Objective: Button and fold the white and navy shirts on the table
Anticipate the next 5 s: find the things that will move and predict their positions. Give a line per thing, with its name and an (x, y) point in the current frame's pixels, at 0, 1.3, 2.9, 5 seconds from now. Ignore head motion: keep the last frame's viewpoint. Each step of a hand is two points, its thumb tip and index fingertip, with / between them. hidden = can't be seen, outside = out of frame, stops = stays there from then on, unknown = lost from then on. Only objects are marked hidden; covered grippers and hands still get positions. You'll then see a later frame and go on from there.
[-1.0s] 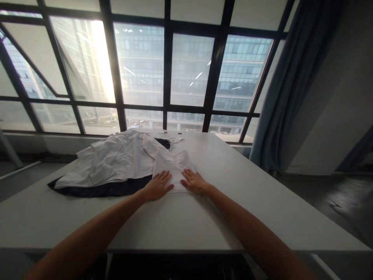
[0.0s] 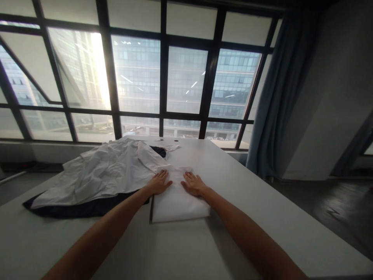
folded white shirt: (178, 196) (227, 175) (235, 174) (235, 174)
white long-sleeved button shirt: (102, 175) (102, 175) hidden (172, 208)
left hand: (172, 182)/(169, 174) (158, 182)/(157, 177) (217, 200)/(218, 200) (129, 168)/(126, 169)
right hand: (181, 182)/(183, 175) (214, 185)/(213, 179) unknown

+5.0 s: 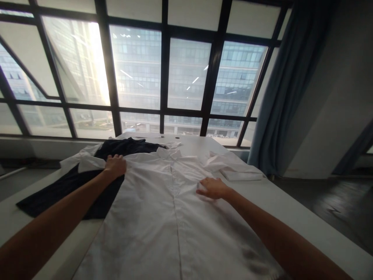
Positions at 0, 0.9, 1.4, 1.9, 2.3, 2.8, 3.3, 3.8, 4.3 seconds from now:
white long-sleeved button shirt: (174, 206) (175, 201) (176, 200) (176, 200) (176, 201) (176, 201) (175, 201) (175, 202) (174, 197)
left hand: (129, 165)/(126, 166) (173, 180)/(171, 182) unknown
right hand: (195, 188)/(198, 180) (174, 183)/(176, 182) (175, 183)/(176, 181) (174, 176)/(176, 178) (174, 177)/(175, 181) (176, 179)/(174, 179) (173, 178)/(174, 181) (175, 178)/(176, 182) (172, 169)/(173, 170)

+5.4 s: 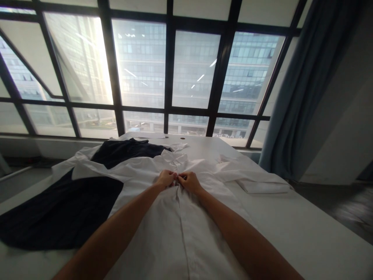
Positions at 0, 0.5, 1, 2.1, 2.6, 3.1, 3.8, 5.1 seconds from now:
white long-sleeved button shirt: (180, 208) (179, 208) (179, 209) (180, 208) (180, 206) (181, 215) (183, 231) (179, 202)
left hand: (177, 174)/(177, 180) (176, 175)/(178, 179) (177, 173)/(177, 179) (175, 175)/(174, 177) (175, 177)/(177, 171) (177, 182)/(177, 180) (185, 245)/(183, 213) (165, 179)/(162, 171)
right hand: (178, 177)/(176, 179) (177, 176)/(177, 178) (177, 177)/(177, 178) (177, 175)/(178, 179) (180, 179)/(185, 170) (181, 186)/(183, 185) (184, 231)/(183, 208) (190, 179)/(196, 170)

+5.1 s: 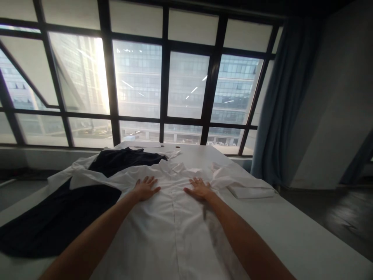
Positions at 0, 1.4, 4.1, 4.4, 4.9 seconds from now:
white long-sleeved button shirt: (174, 210) (175, 223) (179, 206) (179, 210) (179, 216)
left hand: (160, 187)/(158, 179) (102, 152)/(102, 147) (157, 162)/(156, 161) (154, 163)/(154, 159) (159, 179)/(155, 173)
right hand: (184, 187)/(190, 178) (202, 198)/(204, 196) (206, 252)/(216, 245) (215, 263)/(211, 250) (178, 263)/(171, 223)

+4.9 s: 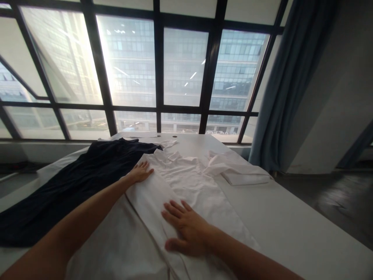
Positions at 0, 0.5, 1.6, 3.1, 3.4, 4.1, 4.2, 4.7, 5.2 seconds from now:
white long-sleeved button shirt: (172, 204) (173, 204) (174, 205) (161, 221) (159, 228) (164, 204) (163, 205) (164, 197) (165, 196)
left hand: (153, 169)/(149, 164) (152, 169)/(149, 163) (157, 187)/(154, 178) (116, 240)/(124, 224) (133, 229)/(138, 216) (130, 178)/(128, 174) (138, 171)/(137, 168) (154, 164)/(154, 161) (147, 150)/(147, 151)

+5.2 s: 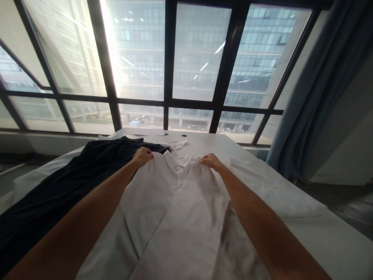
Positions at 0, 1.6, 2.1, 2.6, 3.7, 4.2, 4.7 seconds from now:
white long-sleeved button shirt: (174, 218) (181, 225) (200, 247) (204, 247) outside (197, 263) (194, 275)
right hand: (201, 161)/(201, 163) (260, 250)/(271, 250) (262, 247)/(258, 225) (260, 244)/(255, 218) outside outside/(208, 244) outside

